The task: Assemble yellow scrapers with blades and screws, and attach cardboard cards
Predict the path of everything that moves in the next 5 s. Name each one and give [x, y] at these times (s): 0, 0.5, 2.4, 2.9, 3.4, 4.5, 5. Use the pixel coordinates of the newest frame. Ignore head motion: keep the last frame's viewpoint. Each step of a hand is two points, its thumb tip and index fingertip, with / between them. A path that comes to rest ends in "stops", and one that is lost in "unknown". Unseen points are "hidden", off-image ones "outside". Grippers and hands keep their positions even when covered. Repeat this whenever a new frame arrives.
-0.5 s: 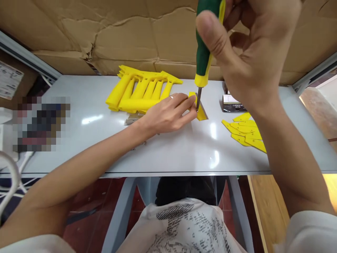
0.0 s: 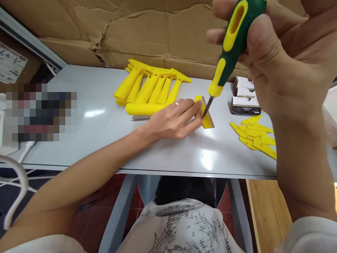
yellow scraper with blade: [170, 110] [169, 111] [169, 108] [171, 109] [170, 108] [163, 107] [157, 101]
left hand: [194, 113]/[197, 117] [192, 115]/[199, 117] [191, 113]/[199, 115] [196, 114]/[197, 115] [194, 112]/[194, 115] [189, 110]/[194, 115] [186, 107]/[199, 108]

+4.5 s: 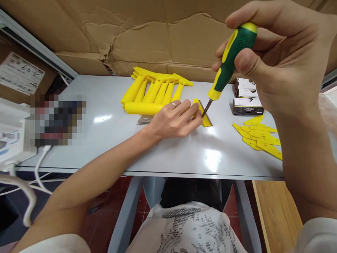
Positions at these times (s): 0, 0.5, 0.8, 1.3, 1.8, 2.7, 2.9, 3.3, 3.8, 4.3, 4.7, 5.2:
yellow scraper with blade: [167, 110] [162, 105] [169, 111] [175, 115] [174, 109] [173, 95] [171, 91] [148, 78] [150, 78] [183, 103] [187, 111] [189, 111]
green and yellow screwdriver: [223, 76] [227, 71] [230, 68] [239, 64] [223, 116] [226, 122] stops
left hand: [192, 112]/[197, 117] [189, 109]/[201, 110] [197, 116]/[204, 116] [201, 117]/[210, 115] unknown

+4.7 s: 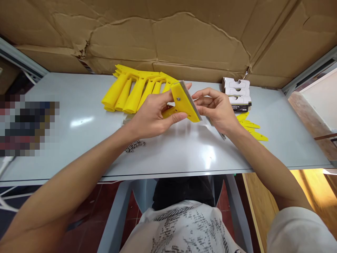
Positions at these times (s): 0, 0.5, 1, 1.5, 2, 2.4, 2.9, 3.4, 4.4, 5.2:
yellow scraper with blade: [173, 110] [175, 110] [174, 108] [172, 104] [150, 92] [157, 107] [176, 135] [176, 135] [172, 135] [176, 127]
green and yellow screwdriver: [216, 125] [216, 125] [216, 125] [216, 125] [216, 125] [216, 125] [216, 125] [216, 125] [216, 125] [220, 109]
small metal screw: [158, 134] [158, 134] [158, 134] [158, 134] [168, 130] [178, 127] [193, 121] [194, 121] [192, 120] [190, 129]
left hand: [193, 121]/[193, 102] [193, 119]/[192, 101] [191, 114]/[189, 102] [189, 109]/[185, 101] [174, 83]/[163, 78] [177, 85]/[167, 85] [197, 121]/[193, 116] [198, 124]/[193, 118] [197, 127]/[189, 117] [202, 126]/[200, 127]
right hand: [193, 109]/[192, 99] [193, 110]/[193, 104] [196, 108]/[195, 102] [195, 105]/[199, 100] [169, 145]/[156, 141] [178, 147]/[179, 151] [195, 120]/[195, 121] [191, 126]/[194, 120] [210, 106]/[207, 104] [214, 103]/[212, 90]

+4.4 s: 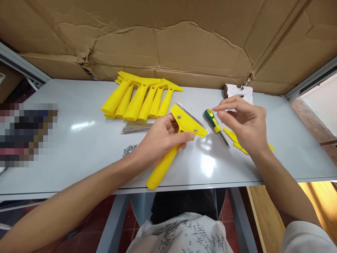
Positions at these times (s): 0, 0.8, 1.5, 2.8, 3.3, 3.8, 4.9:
yellow scraper with blade: [174, 146] [178, 140] [163, 141] [161, 132] [155, 132] stops
green and yellow screwdriver: [216, 127] [223, 117] [218, 112] [187, 90] [178, 98] hidden [187, 90]
small metal screw: [195, 131] [193, 139] [192, 144] [189, 132] [182, 129] stops
left hand: [201, 139]/[191, 127] [207, 139]/[204, 139] [184, 156]/[183, 161] [182, 133]/[178, 141] [178, 128]/[176, 137] [180, 131]/[177, 140] [181, 131]/[178, 141]
right hand: [214, 115]/[210, 114] [217, 110]/[214, 97] [222, 103]/[231, 75] [184, 51]/[169, 51] [169, 78]/[169, 60] unknown

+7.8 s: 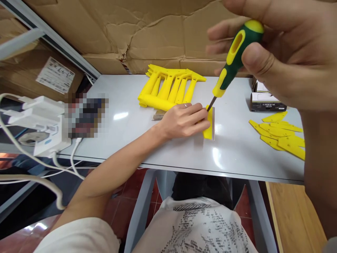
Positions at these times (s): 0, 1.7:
yellow scraper with blade: [178, 111] [169, 101]
green and yellow screwdriver: [230, 69] [250, 95]
left hand: [204, 112]/[198, 124] [189, 98]/[200, 98]
right hand: [234, 51]/outside [231, 81]/[235, 78]

